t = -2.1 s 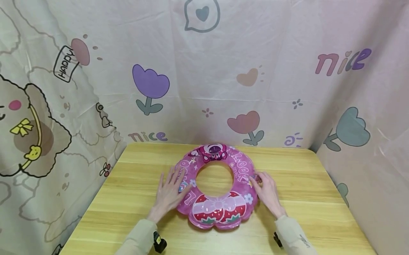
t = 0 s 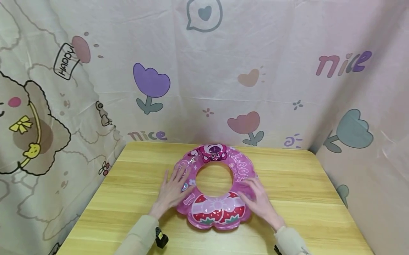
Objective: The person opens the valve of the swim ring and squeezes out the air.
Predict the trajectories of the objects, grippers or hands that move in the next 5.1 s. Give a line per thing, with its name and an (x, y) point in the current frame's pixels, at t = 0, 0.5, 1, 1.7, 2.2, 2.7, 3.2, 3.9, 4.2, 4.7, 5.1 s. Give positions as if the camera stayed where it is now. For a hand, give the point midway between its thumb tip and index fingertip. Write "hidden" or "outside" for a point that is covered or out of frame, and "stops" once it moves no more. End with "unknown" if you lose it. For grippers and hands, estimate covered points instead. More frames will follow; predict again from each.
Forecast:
left hand: (188, 179) (190, 182) (194, 190) (197, 183) (200, 184) unknown
right hand: (236, 190) (231, 197) (239, 191) (232, 186) stops

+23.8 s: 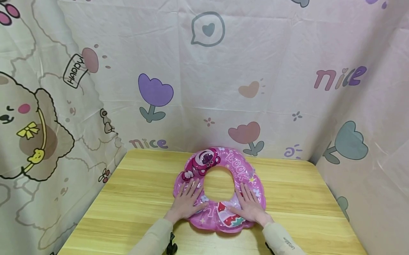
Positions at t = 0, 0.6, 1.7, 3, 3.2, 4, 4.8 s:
left hand: (200, 197) (200, 197) (201, 196) (213, 211) stops

